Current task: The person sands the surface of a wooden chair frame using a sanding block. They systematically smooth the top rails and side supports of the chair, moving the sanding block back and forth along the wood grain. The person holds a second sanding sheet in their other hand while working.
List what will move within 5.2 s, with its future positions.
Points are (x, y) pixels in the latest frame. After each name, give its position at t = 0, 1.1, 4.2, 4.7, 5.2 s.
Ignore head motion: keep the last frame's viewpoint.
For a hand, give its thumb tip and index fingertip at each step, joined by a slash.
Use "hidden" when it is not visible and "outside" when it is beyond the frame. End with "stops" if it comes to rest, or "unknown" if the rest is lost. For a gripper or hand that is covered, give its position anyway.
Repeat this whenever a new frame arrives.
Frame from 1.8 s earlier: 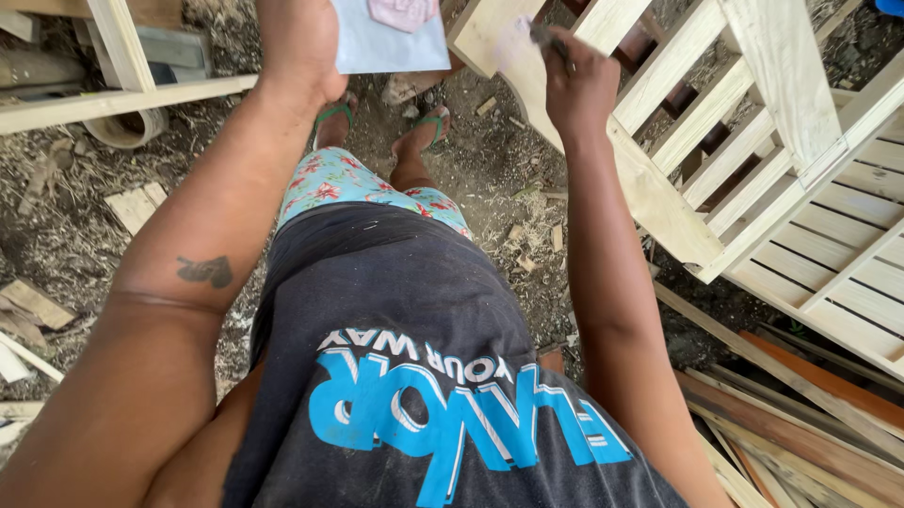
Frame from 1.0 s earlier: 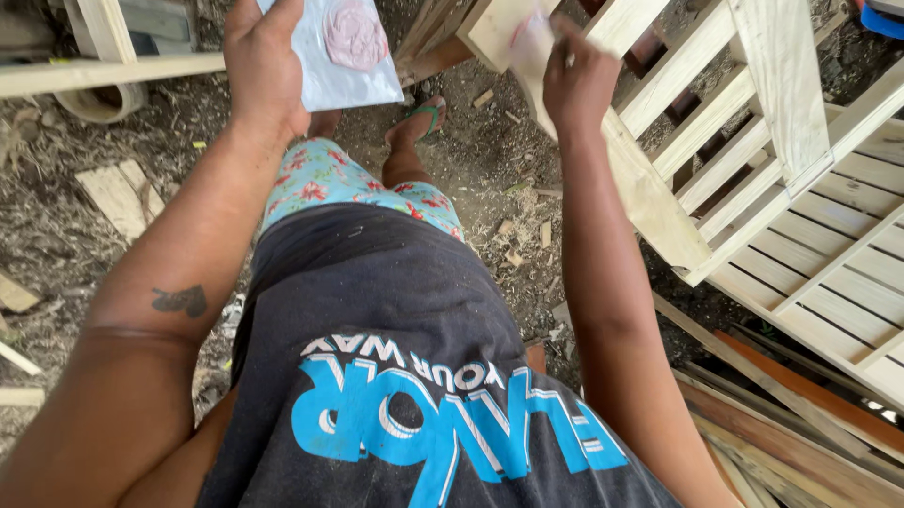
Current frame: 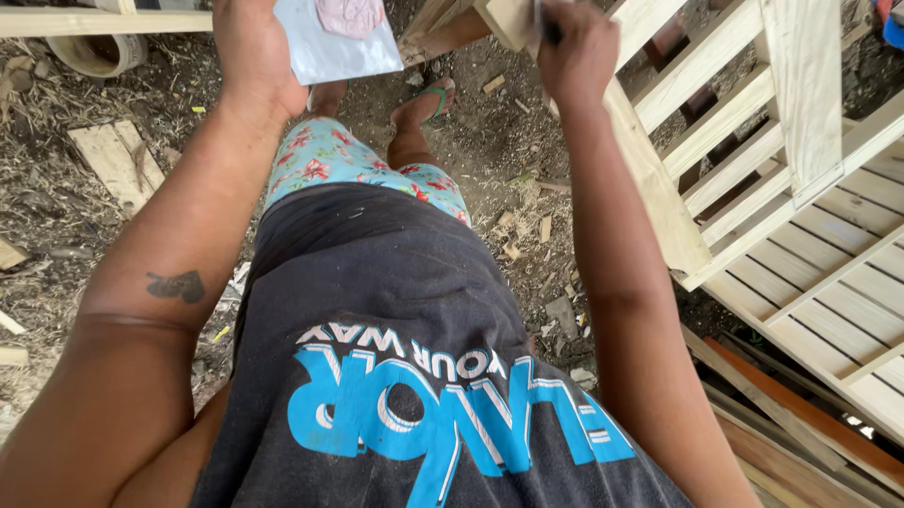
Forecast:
grey metal sheet with pink filler: (336, 23) outside hidden hidden (495, 244)
small dark metal scraper: (541, 23) (600, 106) (626, 90) (604, 48) (664, 91)
right hand: (557, 7)/(546, 15) (593, 135)/(645, 85) (633, 102)/(611, 100) (633, 42)/(605, 42) (673, 99)/(645, 101)

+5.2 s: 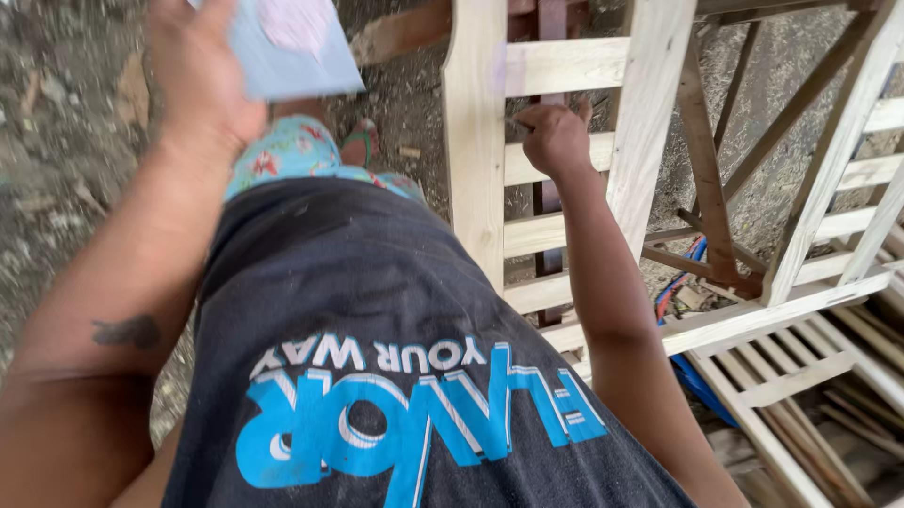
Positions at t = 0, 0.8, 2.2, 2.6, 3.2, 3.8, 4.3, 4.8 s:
grey metal sheet with pink filler: (290, 35) outside outside outside outside outside outside outside
small dark metal scraper: (534, 116) (614, 104) (616, 83) (611, 79) (603, 74) (638, 61) (662, 32) (747, 109)
right hand: (537, 128)/(516, 118) (605, 119)/(603, 85) (632, 94)/(628, 71) unknown

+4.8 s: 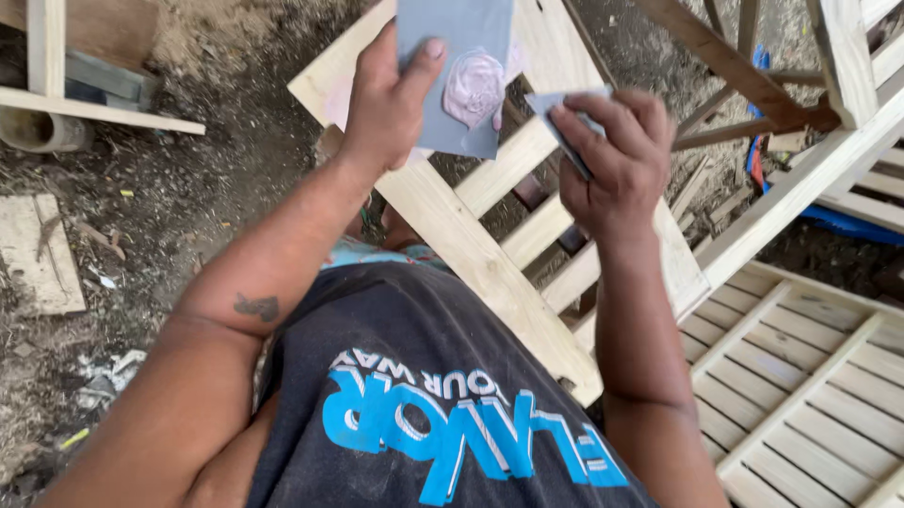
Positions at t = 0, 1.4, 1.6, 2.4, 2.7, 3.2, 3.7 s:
grey metal sheet with pink filler: (452, 71) (328, 114) (316, 125) (329, 103) (331, 43) (380, 60) (415, 48)
small dark metal scraper: (568, 120) hidden hidden hidden (469, 56) (500, 107) (480, 120)
left hand: (435, 42)/(442, 24) (304, 108)/(301, 91) (294, 111)/(291, 100) (300, 97)/(292, 77) (294, 55)/(282, 20) (351, 32)/(356, 2) (398, 12)/outside

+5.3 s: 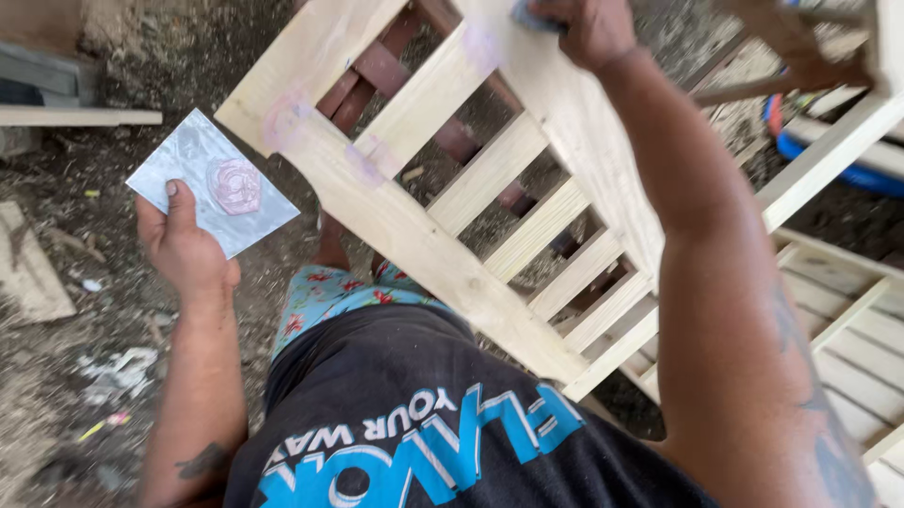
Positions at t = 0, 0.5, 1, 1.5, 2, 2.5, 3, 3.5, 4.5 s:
grey metal sheet with pink filler: (213, 185) (331, 154) (425, 207) (545, 204) (531, 137) (372, 130) (322, 152) (294, 170) (338, 170)
small dark metal scraper: (534, 14) (489, 182) (551, 289) (577, 294) (569, 178) (528, 140) (528, 157) (531, 165) (538, 182)
left hand: (173, 182)/(172, 160) (280, 169)/(279, 116) (399, 198)/(416, 151) (544, 187)/(538, 158) (494, 91)/(489, 97) (341, 102)/(342, 83) (287, 125)/(293, 101) (258, 152)/(263, 131) (301, 152)/(314, 121)
right hand: (565, 10)/(544, 11) (488, 216)/(494, 173) (560, 288)/(538, 268) (593, 285)/(572, 279) (598, 186)/(573, 176) (531, 166)/(530, 124) (537, 176)/(536, 139) unknown

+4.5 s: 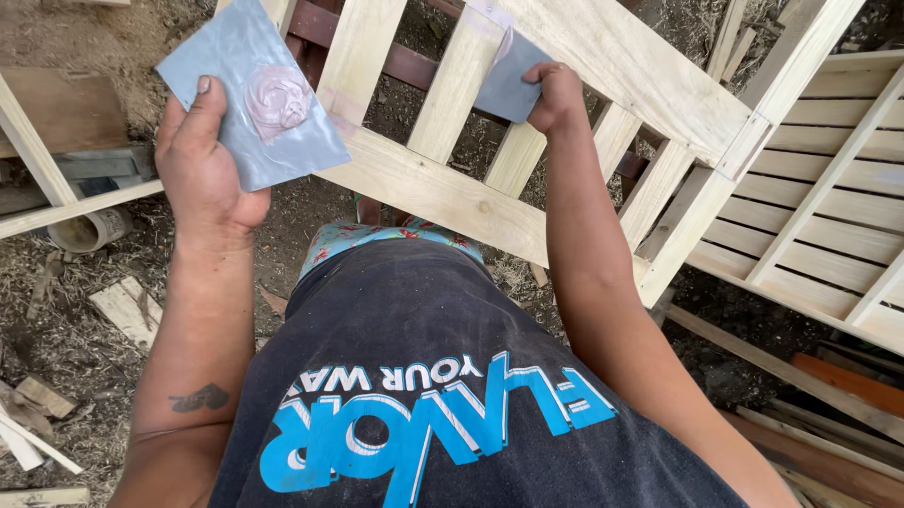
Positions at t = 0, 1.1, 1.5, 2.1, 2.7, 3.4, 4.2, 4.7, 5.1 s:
grey metal sheet with pink filler: (254, 96) (340, 189) (326, 167) (217, 306) (307, 344) (333, 346) (344, 381) (392, 363) (433, 369)
small dark metal scraper: (511, 78) (440, 210) (417, 199) (437, 157) (473, 153) (464, 171) (460, 130) (478, 244) (514, 299)
left hand: (205, 83)/(214, 55) (306, 169)/(327, 144) (256, 141)/(267, 162) (188, 314)/(179, 295) (287, 363)/(275, 346) (315, 362)/(302, 348) (323, 404)/(307, 386) (370, 385)/(353, 360) (413, 397)/(394, 367)
right hand: (530, 75)/(527, 70) (466, 235)/(424, 220) (439, 202)/(411, 195) (447, 178)/(414, 160) (484, 174)/(454, 175) (461, 183)/(438, 188) (466, 143)/(455, 159) (496, 245)/(466, 228) (534, 311)/(496, 322)

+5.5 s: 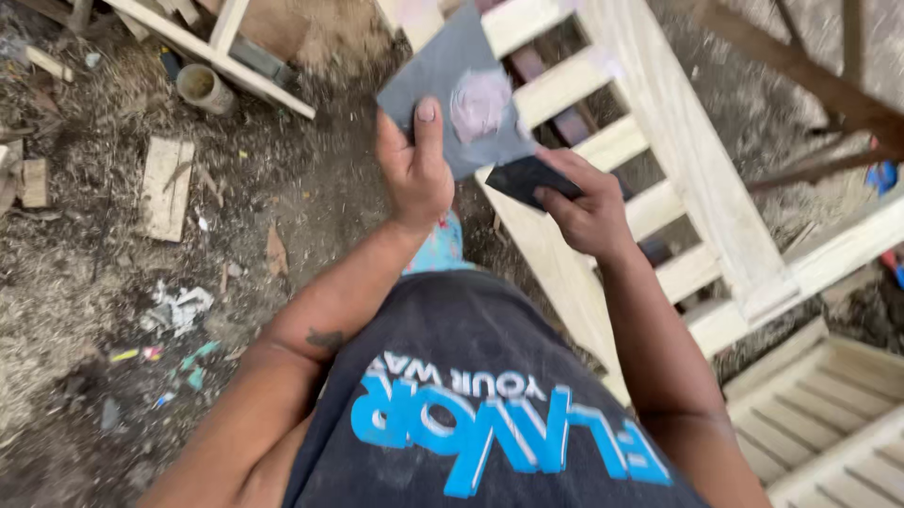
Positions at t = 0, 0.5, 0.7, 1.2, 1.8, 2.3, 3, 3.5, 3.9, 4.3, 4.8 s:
grey metal sheet with pink filler: (456, 96) (530, 169) (502, 149) (440, 70) (331, 24) (303, 175) (314, 206) (320, 193) (369, 124) (418, 54) outside
small dark metal scraper: (533, 182) (548, 194) (552, 198) (484, 112) (483, 104) (511, 132) (501, 100) (519, 131) (500, 112) (561, 59) (559, 46)
left hand: (425, 106)/(425, 81) (515, 143)/(522, 113) (482, 128)/(495, 120) (427, 49)/(443, 46) (303, 6)/outside (276, 164)/(274, 154) (288, 202)/(282, 189) (286, 184)/(282, 177) unknown
right hand: (542, 196)/(532, 166) (596, 106)/(581, 80) (551, 166)/(580, 143) (495, 136)/(481, 107) (495, 110)/(477, 109) (526, 136)/(514, 132) (523, 97)/(503, 97) (529, 139)/(516, 141) (507, 109)/(502, 111) (555, 84)/(562, 33) (555, 53)/(541, 24)

